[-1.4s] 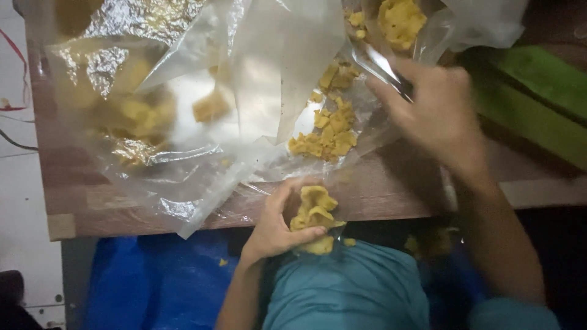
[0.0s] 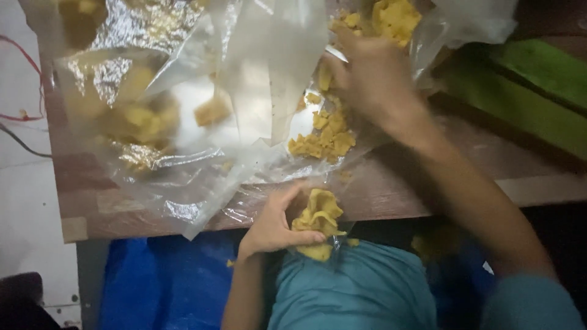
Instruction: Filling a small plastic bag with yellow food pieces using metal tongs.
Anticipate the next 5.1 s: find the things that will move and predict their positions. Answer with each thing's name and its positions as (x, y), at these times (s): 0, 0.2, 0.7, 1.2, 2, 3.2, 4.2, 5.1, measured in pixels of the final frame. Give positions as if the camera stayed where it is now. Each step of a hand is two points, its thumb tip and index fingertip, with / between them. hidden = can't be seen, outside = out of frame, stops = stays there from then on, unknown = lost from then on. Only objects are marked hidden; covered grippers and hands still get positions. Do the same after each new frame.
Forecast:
metal tongs: (347, 59) (394, 95) (513, 160) (396, 99) (382, 150) (491, 225) (523, 199) (521, 159)
small clear bag of yellow pieces: (318, 223) (316, 221) (305, 229) (310, 229) (312, 231) (335, 237) (325, 218) (353, 221)
clump of yellow crumbs: (340, 140) (340, 140) (340, 140) (340, 140) (333, 115) (392, 229) hidden hidden
small yellow chip fragment: hidden hidden hidden hidden hidden hidden (442, 183) (422, 139)
left hand: (322, 240)/(325, 190) (319, 242)/(324, 188) (309, 251)/(325, 200) (312, 247)/(324, 198) (308, 255)/(327, 203) (338, 261)/(349, 209) (334, 249)/(317, 175) (358, 247)/(356, 193)
right hand: (333, 58)/(337, 26) (406, 114)/(399, 95) (530, 176)/(500, 156) (400, 125)/(400, 74) (393, 171)/(397, 136) (530, 244)/(491, 216) (534, 225)/(531, 189) (538, 181)/(517, 158)

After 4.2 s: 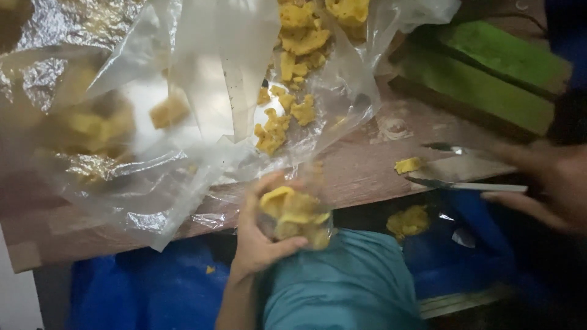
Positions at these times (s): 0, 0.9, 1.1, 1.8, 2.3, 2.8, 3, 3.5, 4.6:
metal tongs: (482, 171) (474, 134) (457, 160) (410, 149) (371, 122) (365, 123) stops
small clear bag of yellow pieces: (295, 215) (325, 214) (327, 217) (309, 207) (319, 196) (314, 199) (310, 210) (309, 232) (312, 242)
small yellow chip fragment: (408, 165) (384, 126) (361, 167) hidden hidden hidden hidden hidden hidden
left hand: (307, 245)/(283, 173) (332, 239)/(324, 187) (336, 242)/(326, 187) (315, 241)/(299, 170) (328, 224)/(311, 168) (308, 203)/(300, 182) (292, 208)/(289, 192) (278, 222)/(276, 206) (271, 239)/(276, 239)
right hand: (493, 194)/(487, 160) (491, 152)/(471, 133) (489, 177)/(458, 154) (418, 176)/(430, 141) (378, 171)/(386, 120) (339, 190)/(336, 180) (338, 191)/(335, 184) (341, 216)/(339, 210) (359, 213)/(366, 199)

